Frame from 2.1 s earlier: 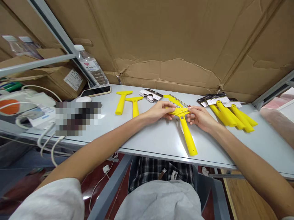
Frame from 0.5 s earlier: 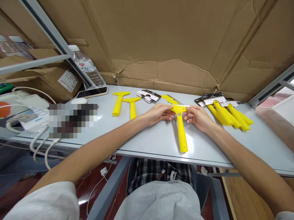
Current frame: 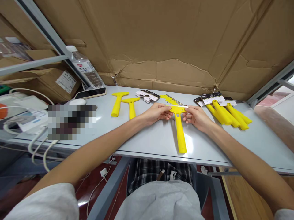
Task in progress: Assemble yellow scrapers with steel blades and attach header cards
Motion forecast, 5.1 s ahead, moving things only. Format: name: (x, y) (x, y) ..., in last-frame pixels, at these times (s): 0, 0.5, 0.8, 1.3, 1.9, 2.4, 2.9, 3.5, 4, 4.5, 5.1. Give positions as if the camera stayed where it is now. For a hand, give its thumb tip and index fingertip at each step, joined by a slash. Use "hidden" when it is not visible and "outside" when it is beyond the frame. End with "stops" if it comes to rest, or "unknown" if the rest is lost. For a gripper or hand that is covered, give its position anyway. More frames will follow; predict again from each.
yellow scraper with steel blade: (180, 126) (176, 125) (170, 123) (162, 123) (158, 117) (159, 121) (159, 124) (160, 127) (161, 128) stops
left hand: (173, 107)/(173, 111) (172, 106)/(172, 109) (174, 108)/(176, 111) (173, 110)/(174, 112) (166, 105)/(166, 105) (169, 112)/(170, 116) (171, 117)/(171, 120) (174, 120)/(172, 124) (176, 120)/(173, 127) stops
right hand: (183, 110)/(184, 110) (183, 110)/(185, 109) (182, 111)/(183, 110) (178, 114)/(180, 113) (191, 109)/(186, 109) (190, 112)/(186, 114) (189, 115)/(185, 115) (181, 110)/(180, 111) (175, 114)/(176, 114) (174, 114)/(180, 111) (175, 115)/(175, 115)

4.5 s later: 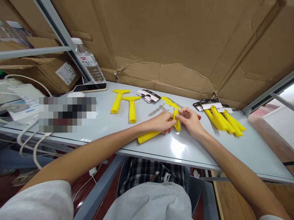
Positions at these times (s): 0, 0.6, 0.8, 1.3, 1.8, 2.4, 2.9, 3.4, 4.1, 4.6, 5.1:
yellow scraper with steel blade: (160, 129) (159, 130) (159, 130) (160, 126) (160, 130) (160, 128) (160, 125) (159, 125) (160, 123) (164, 120) (163, 118)
left hand: (175, 123)/(173, 128) (175, 124)/(171, 129) (175, 123)/(172, 128) (172, 118)/(171, 124) (176, 123)/(173, 128) (175, 121)/(172, 129) (173, 117)/(172, 123) (174, 117)/(172, 124) (173, 116)/(173, 119) (172, 119)/(176, 105) (168, 117)/(175, 110)
right hand: (175, 116)/(180, 113) (176, 117)/(175, 117) (176, 118)/(176, 115) (177, 113)/(177, 115) (174, 116)/(177, 117) (175, 115)/(176, 117) (177, 114)/(178, 112) (178, 114)/(176, 111) (176, 116)/(177, 108) (179, 114)/(181, 109) (182, 109)/(180, 109)

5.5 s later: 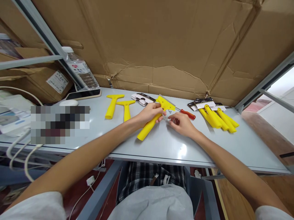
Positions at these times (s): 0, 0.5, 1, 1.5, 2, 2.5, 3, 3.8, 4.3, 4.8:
yellow scraper with steel blade: (154, 119) (155, 120) (156, 120) (156, 120) (155, 121) (155, 125) (156, 126) (154, 119) stops
red-handled screwdriver: (180, 110) (180, 110) (180, 110) (180, 110) (180, 110) (180, 110) (180, 110) (181, 110) (182, 110) (196, 100)
small metal screw: (168, 123) (168, 123) (168, 123) (170, 124) (173, 118) (174, 116) (174, 116) hidden hidden hidden
left hand: (166, 113)/(165, 113) (165, 115)/(164, 112) (164, 115)/(165, 113) (165, 115)/(165, 113) (166, 117)/(165, 116) (168, 121)/(168, 121) (168, 121)/(168, 122) (161, 112)/(160, 110) stops
right hand: (170, 122)/(168, 120) (172, 123)/(168, 125) (174, 124)/(169, 126) (175, 124)/(169, 126) (176, 120)/(173, 121) (175, 116)/(175, 115) (175, 116)/(174, 114) (184, 110)/(183, 111) (186, 114)/(187, 113) (203, 97)/(206, 95)

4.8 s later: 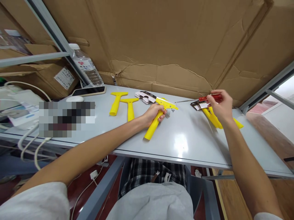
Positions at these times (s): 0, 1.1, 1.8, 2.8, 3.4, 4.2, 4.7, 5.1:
red-handled screwdriver: (199, 100) (205, 100) (190, 88) stops
right hand: (207, 97)/(210, 94) (218, 94)/(224, 90) (195, 82)/(197, 71) (195, 85)/(198, 69) (198, 86)/(200, 71) (199, 89)/(199, 76) (198, 87)/(199, 75) (198, 86)/(198, 77)

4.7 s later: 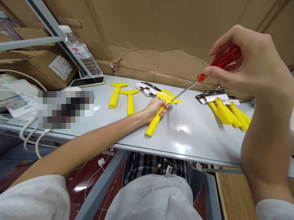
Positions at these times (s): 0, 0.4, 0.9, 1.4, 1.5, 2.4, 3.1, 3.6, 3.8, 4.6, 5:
right hand: (208, 75)/(211, 59) (208, 74)/(210, 61) (210, 76)/(212, 57) (208, 77)/(209, 57) (208, 76)/(211, 56) (206, 75)/(209, 60) (208, 78)/(206, 56) (206, 75)/(207, 58) (209, 77)/(206, 55) (209, 78)/(207, 55) (205, 75)/(208, 59)

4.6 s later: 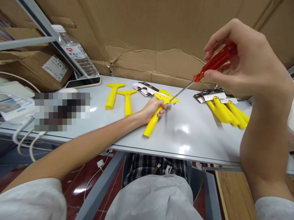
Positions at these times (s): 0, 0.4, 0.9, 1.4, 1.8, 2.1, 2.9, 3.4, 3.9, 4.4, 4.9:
left hand: (165, 107)/(164, 101) (165, 107)/(165, 101) (165, 107)/(164, 101) (165, 107)/(165, 101) (161, 93)/(164, 99) (154, 88)/(164, 99) (156, 89)/(165, 99) stops
right hand: (205, 76)/(203, 53) (202, 74)/(204, 57) (203, 74)/(203, 53) (206, 76)/(203, 53) (205, 72)/(204, 50) (205, 71)/(204, 50) (206, 72)/(203, 52) (205, 75)/(204, 52) (207, 78)/(203, 53) (206, 76)/(205, 58) (203, 75)/(205, 61)

